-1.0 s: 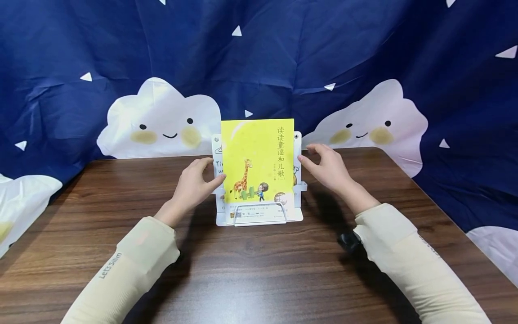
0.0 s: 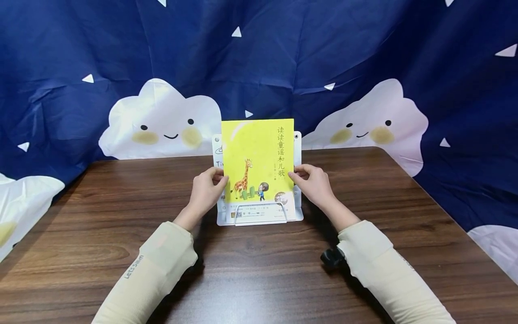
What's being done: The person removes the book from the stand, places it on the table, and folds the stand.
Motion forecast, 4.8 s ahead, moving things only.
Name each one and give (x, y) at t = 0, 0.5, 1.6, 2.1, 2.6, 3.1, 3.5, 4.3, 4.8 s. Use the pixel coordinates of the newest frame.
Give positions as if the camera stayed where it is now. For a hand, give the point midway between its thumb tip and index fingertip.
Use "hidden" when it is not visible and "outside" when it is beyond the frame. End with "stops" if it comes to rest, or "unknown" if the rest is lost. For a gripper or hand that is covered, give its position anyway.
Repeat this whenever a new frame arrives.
yellow children's book: (259, 167) (258, 167) (257, 163) (258, 157) (255, 145) (251, 134) (245, 127) (197, 139) (173, 156)
left hand: (232, 175) (231, 177) (230, 175) (229, 167) (227, 157) (221, 147) (213, 139) (166, 150) (141, 163)
right hand: (297, 171) (298, 172) (300, 168) (300, 159) (299, 149) (296, 138) (292, 131) (248, 139) (222, 153)

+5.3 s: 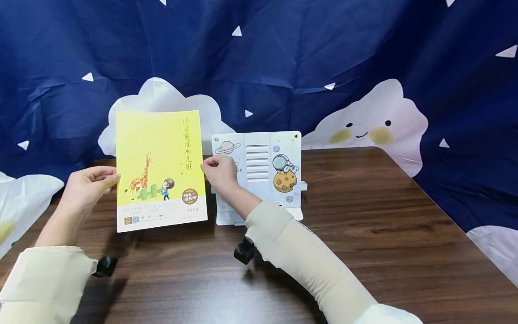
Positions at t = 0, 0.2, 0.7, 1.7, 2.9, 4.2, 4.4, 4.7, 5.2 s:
yellow children's book: (160, 170) (156, 174) (150, 185) (157, 200) (159, 207) stops
left hand: (126, 174) (123, 178) (119, 187) (129, 200) (134, 208) (132, 200) (135, 195) (143, 186) (164, 176)
right hand: (207, 165) (202, 170) (194, 183) (199, 203) (202, 212) (188, 206) (188, 202) (195, 191) (216, 174)

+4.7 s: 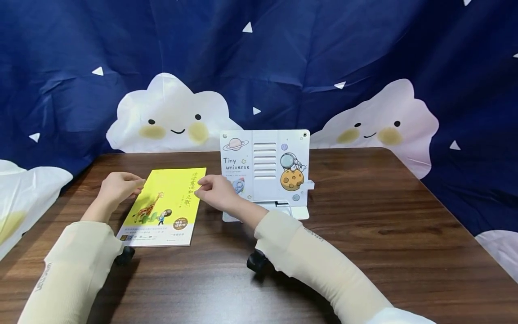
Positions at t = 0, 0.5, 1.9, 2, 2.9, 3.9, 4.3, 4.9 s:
left hand: (150, 181) (172, 172) (213, 165) (215, 165) (228, 171) (232, 173) (231, 174) (232, 178)
right hand: (202, 188) (224, 171) (297, 153) (302, 153) (311, 169) (310, 175) (310, 174) (309, 169)

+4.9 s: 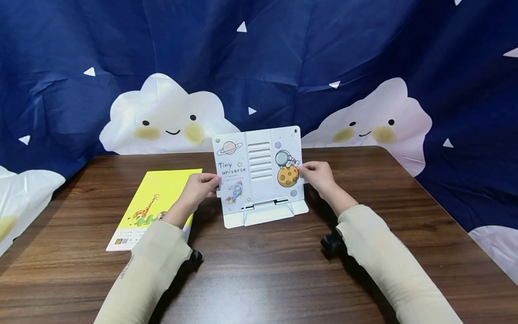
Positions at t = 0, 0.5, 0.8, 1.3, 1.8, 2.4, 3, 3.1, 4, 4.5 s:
white folding book stand: (261, 176) (260, 178) (260, 178) (260, 179) (260, 181) (261, 183) (262, 184) (263, 185) (265, 189) (268, 189)
left hand: (228, 179) (228, 185) (230, 189) (235, 193) (237, 201) (243, 209) (252, 216) (254, 218) (275, 224) (285, 221)
right hand: (305, 169) (303, 166) (301, 164) (300, 163) (297, 160) (292, 157) (286, 156) (285, 156) (274, 155) (270, 153)

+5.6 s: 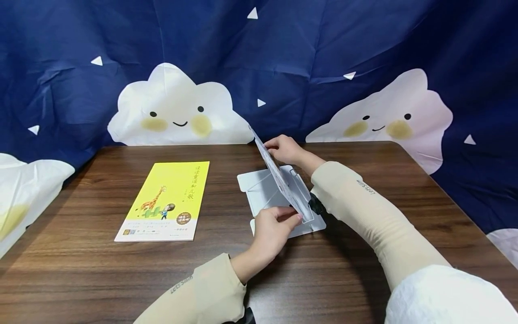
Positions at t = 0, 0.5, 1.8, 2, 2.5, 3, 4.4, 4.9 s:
left hand: (307, 214) (310, 212) (300, 208) (292, 203) (277, 197) (272, 192) (264, 199) (264, 199)
right hand: (271, 148) (270, 149) (280, 153) (284, 153) (294, 161) (298, 175) (299, 202) (301, 201)

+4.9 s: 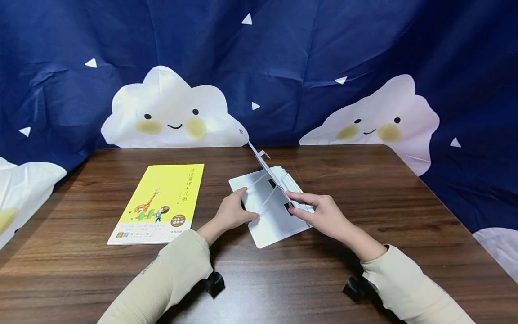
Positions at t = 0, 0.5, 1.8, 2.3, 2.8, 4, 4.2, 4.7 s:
right hand: (294, 202) (302, 199) (319, 194) (318, 193) (318, 193) (314, 193) (314, 194) (306, 197)

